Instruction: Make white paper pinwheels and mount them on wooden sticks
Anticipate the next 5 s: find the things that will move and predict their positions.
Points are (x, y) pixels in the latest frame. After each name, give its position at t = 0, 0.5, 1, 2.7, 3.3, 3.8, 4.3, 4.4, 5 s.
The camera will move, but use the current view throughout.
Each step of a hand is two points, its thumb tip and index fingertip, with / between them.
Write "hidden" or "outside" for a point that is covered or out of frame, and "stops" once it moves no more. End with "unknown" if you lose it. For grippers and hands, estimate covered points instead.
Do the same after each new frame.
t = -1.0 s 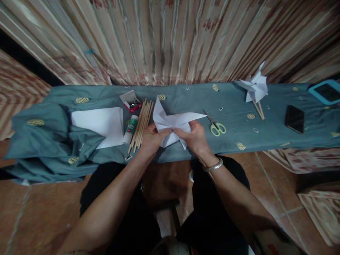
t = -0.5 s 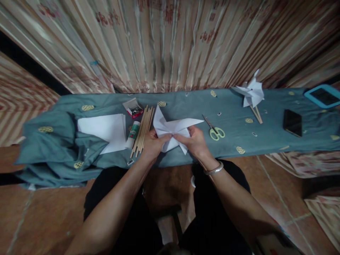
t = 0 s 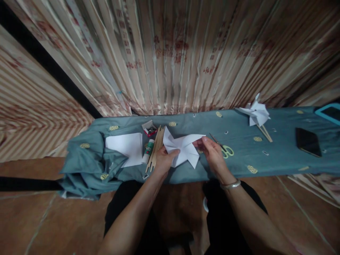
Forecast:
white paper pinwheel: (180, 148) (146, 137) (114, 123) (117, 124) (122, 123) (157, 128) (171, 134) (171, 135) (169, 137)
metal thumbtack: hidden hidden hidden hidden (160, 128) (179, 140) (176, 141) (176, 141) (173, 142)
left hand: (181, 150)/(177, 146) (150, 140)/(144, 138) (116, 127)/(113, 124) (119, 127)/(115, 123) (126, 125)/(121, 125) (158, 131)/(155, 130) (173, 137)/(169, 134) (173, 137)/(169, 134) (173, 141)/(169, 138)
right hand: (202, 137)/(196, 141) (190, 146)/(189, 146) (158, 132)/(154, 132) unknown

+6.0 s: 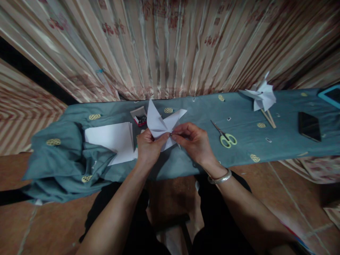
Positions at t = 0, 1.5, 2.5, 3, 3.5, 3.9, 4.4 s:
white paper pinwheel: (166, 129) (168, 129) (171, 132) stops
right hand: (171, 137)/(175, 134) (173, 136)/(182, 120) (173, 137)/(186, 113) (173, 136)/(185, 113) (173, 137)/(184, 113) (173, 137)/(183, 115) (174, 137)/(182, 115)

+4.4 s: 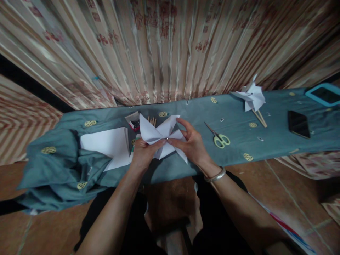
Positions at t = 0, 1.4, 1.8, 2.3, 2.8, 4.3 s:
white paper pinwheel: (165, 137) (164, 138) (165, 138) (164, 137) (164, 136) (172, 145)
left hand: (168, 140)/(163, 137) (167, 141)/(162, 138) (167, 141)/(163, 138) (168, 141)/(163, 137) (165, 139)/(160, 135) (176, 148)/(170, 142)
right hand: (167, 140)/(175, 119) (165, 141)/(173, 123) (165, 141)/(172, 125) (166, 141)/(173, 123) (168, 137)/(175, 124) (174, 150)/(176, 148)

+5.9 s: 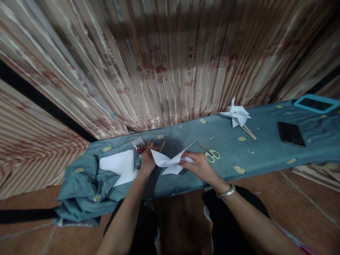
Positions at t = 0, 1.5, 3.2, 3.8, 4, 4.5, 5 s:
white paper pinwheel: (173, 161) (179, 166) (185, 169) (177, 159) (181, 154) (183, 146) (170, 128)
wooden stick: hidden (180, 158) (178, 164) (169, 162) (167, 162) (169, 159) (165, 152)
right hand: (178, 162)/(176, 162) (191, 161)/(185, 159) (189, 162)/(184, 159) (183, 157)/(182, 155) (186, 154)/(185, 153) (188, 146)/(188, 139) (196, 136)/(193, 136)

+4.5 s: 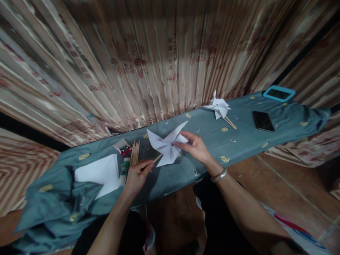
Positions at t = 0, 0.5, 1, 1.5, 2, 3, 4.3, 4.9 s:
white paper pinwheel: (170, 144) (154, 126) (157, 125) (157, 126) (162, 126) (156, 126) stops
metal thumbtack: hidden (155, 126) (158, 125) (158, 125) (162, 126) (157, 126) stops
wooden stick: (157, 159) (151, 152) (157, 155) stops
left hand: (154, 164)/(156, 162) (154, 157)/(152, 152) (160, 156)/(157, 152) stops
right hand: (175, 144)/(175, 136) (182, 132)/(179, 132) (169, 139)/(170, 140) (161, 146)/(163, 148) (180, 131)/(182, 127) (168, 141)/(170, 145) (184, 131)/(184, 127) (178, 135)/(177, 137)

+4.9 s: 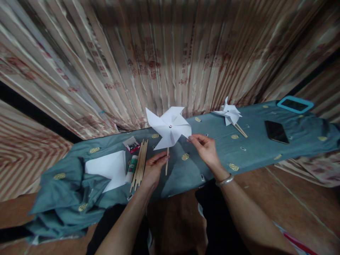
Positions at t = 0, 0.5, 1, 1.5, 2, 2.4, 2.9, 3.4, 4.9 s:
right hand: (189, 137)/(187, 140) (180, 145)/(179, 149) (172, 151)/(174, 158) (168, 155)/(170, 159) (186, 140)/(185, 148) (196, 133)/(195, 130) (191, 136)/(191, 137) (184, 141)/(185, 145) (169, 152)/(173, 155)

